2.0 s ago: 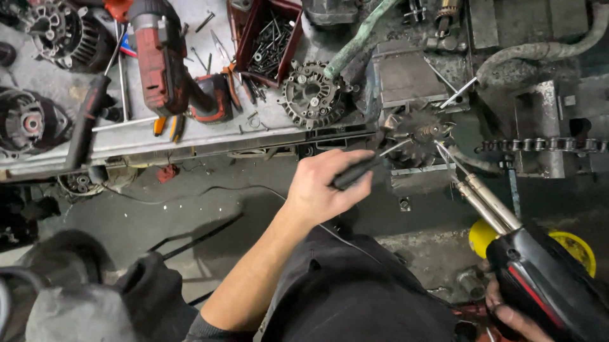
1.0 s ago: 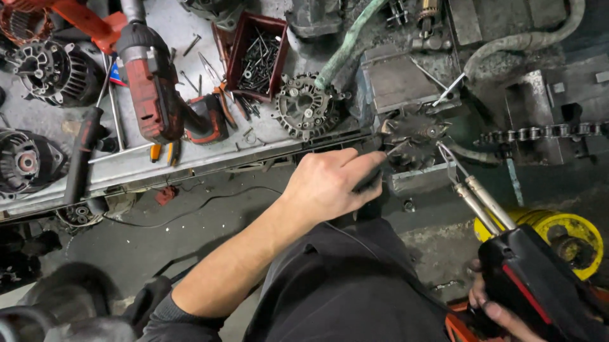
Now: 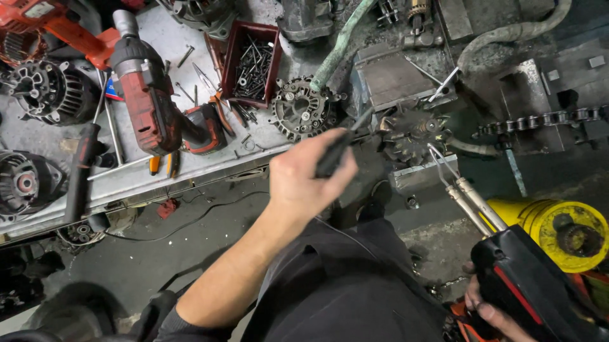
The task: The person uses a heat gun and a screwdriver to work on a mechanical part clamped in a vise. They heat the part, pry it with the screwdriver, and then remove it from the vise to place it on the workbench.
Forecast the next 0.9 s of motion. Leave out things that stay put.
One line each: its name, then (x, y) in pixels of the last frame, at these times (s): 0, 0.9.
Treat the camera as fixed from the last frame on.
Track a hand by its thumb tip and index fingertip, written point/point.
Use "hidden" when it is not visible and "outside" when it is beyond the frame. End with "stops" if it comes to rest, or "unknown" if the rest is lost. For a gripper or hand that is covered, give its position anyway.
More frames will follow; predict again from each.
black and red soldering gun: (525, 269) (538, 252)
black-handled screwdriver: (338, 149) (301, 158)
left hand: (350, 153)/(341, 129) (310, 159)/(306, 143)
right hand: (477, 306)/(472, 263) (572, 296)/(574, 231)

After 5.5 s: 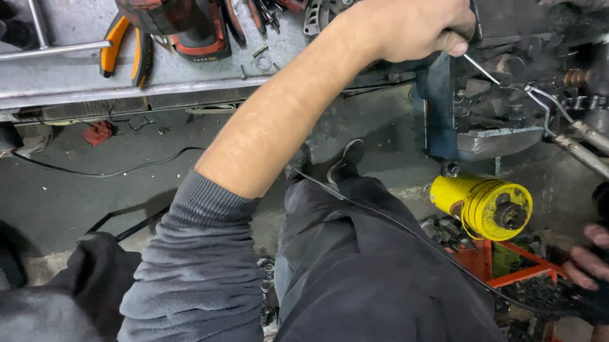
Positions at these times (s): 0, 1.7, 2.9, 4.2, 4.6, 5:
black and red soldering gun: hidden (584, 186) (563, 176) (570, 188) stops
black-handled screwdriver: (466, 55) hidden hidden (447, 51) (450, 46) (441, 41)

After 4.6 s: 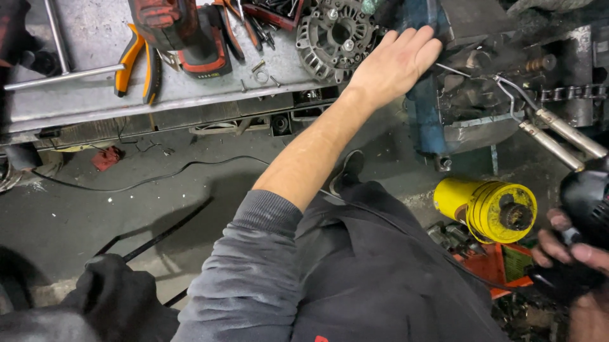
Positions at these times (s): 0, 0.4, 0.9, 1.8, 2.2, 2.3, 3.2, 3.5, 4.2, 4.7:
black and red soldering gun: (587, 195) (586, 193) (592, 213) (602, 184) outside outside outside outside outside outside
black-handled screwdriver: (444, 67) (435, 64) (384, 35) (438, 78) (441, 81) (445, 82) (447, 87) (484, 145) (251, 176) (214, 189)
left hand: (418, 63)/(429, 51) (411, 65)/(425, 49) (382, 64)/(385, 19) (501, 111)/(448, 59) (522, 102)/(448, 54) (530, 89)/(452, 53) (510, 89)/(454, 52) (528, 163)/(496, 130) (267, 181)/(266, 176) (224, 188)/(220, 186)
right hand: (575, 256)/(563, 233) (566, 248)/(557, 228) (548, 255)/(547, 224) (550, 223)/(535, 180) (574, 200)/(541, 163) (576, 192)/(540, 156) (560, 206)/(542, 155) (549, 210)/(537, 142) (343, 33)/outside outside

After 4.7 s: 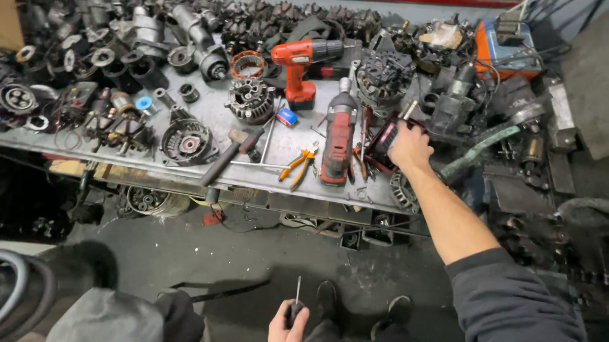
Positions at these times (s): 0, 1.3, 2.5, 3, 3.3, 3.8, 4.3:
black-handled screwdriver: (295, 308) (527, 222) (527, 237) (528, 233) (521, 234) (529, 220) (522, 207)
alternator rotor with fan blades: (528, 242) (514, 231) (523, 243) (519, 245) (513, 243) (523, 248) (537, 234)
steel vise handle: hidden (606, 326) (564, 325) (564, 325) (564, 325) hidden hidden
left hand: (303, 310)/(300, 307) (586, 284)/(540, 219) (569, 285)/(535, 223) (558, 286)/(549, 219) (547, 281)/(549, 221) (534, 267)/(559, 219) (539, 251)/(544, 206)
right hand: (393, 146)/(400, 127) outside (556, 286)/(573, 230) (549, 281)/(581, 241) (546, 281)/(578, 238) (532, 273)/(593, 257) (549, 271)/outside

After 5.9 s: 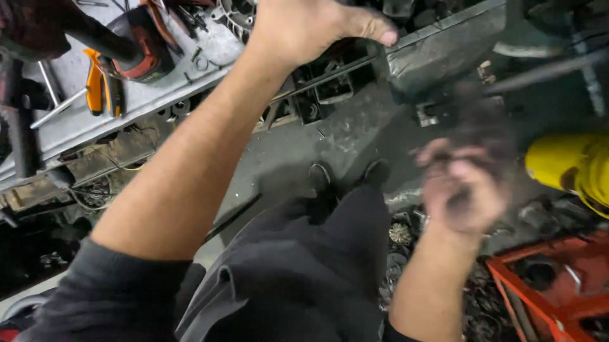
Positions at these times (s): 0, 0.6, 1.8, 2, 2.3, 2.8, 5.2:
black-handled screwdriver: hidden hidden outside outside outside (398, 45) hidden
alternator rotor with fan blades: hidden hidden outside outside outside outside (584, 32)
steel vise handle: (544, 73) (433, 166) outside stops
right hand: (457, 178)/(467, 169) (425, 208)/(426, 206) (481, 141)/(509, 95) (453, 96)/(483, 33) (431, 87)/(460, 18) (422, 112)/(450, 62) unknown

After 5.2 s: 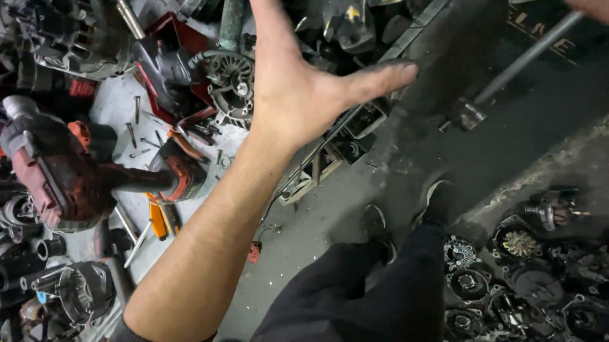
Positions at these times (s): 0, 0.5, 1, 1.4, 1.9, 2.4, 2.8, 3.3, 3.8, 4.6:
black and red soldering gun: (164, 68) (164, 68) (164, 68) (164, 68) (164, 68) (164, 68) (183, 91) (171, 126) (468, 215) (432, 307)
black-handled screwdriver: hidden hidden hidden outside (492, 101) (272, 287) (206, 319) (196, 320) (294, 317) hidden
alternator rotor with fan blades: (347, 19) (343, 6) (358, 0) outside (332, 67) stops
left hand: (398, 75)/outside (403, 55)/outside (421, 55)/outside (394, 60)/outside (326, 179)/(226, 110) (304, 280)/(299, 263) (222, 305)/(221, 296) (214, 304)/(210, 299) (313, 318)/(259, 292) outside

